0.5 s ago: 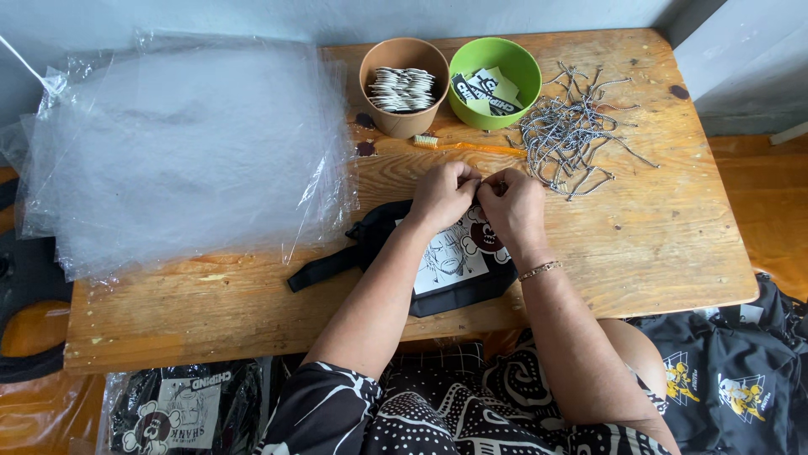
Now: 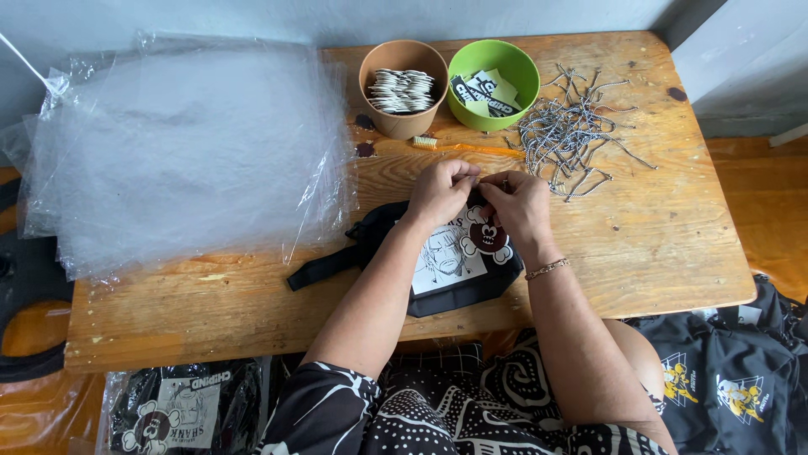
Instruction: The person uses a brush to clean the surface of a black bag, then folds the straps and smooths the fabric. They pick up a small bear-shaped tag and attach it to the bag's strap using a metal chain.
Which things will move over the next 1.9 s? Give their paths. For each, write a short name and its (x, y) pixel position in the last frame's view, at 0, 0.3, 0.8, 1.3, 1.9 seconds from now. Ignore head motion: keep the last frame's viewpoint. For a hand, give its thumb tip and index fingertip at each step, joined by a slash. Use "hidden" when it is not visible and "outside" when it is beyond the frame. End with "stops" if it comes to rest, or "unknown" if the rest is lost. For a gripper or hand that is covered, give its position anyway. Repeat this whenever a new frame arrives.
left hand: (471, 179)/(480, 172) (474, 184)/(482, 179) (471, 185)/(473, 188) (473, 179)/(470, 181) (480, 184)/(479, 188)
right hand: (481, 187)/(480, 182) (478, 187)/(477, 185) (474, 185)/(477, 184) (496, 212)/(493, 193) (488, 187)/(487, 191)

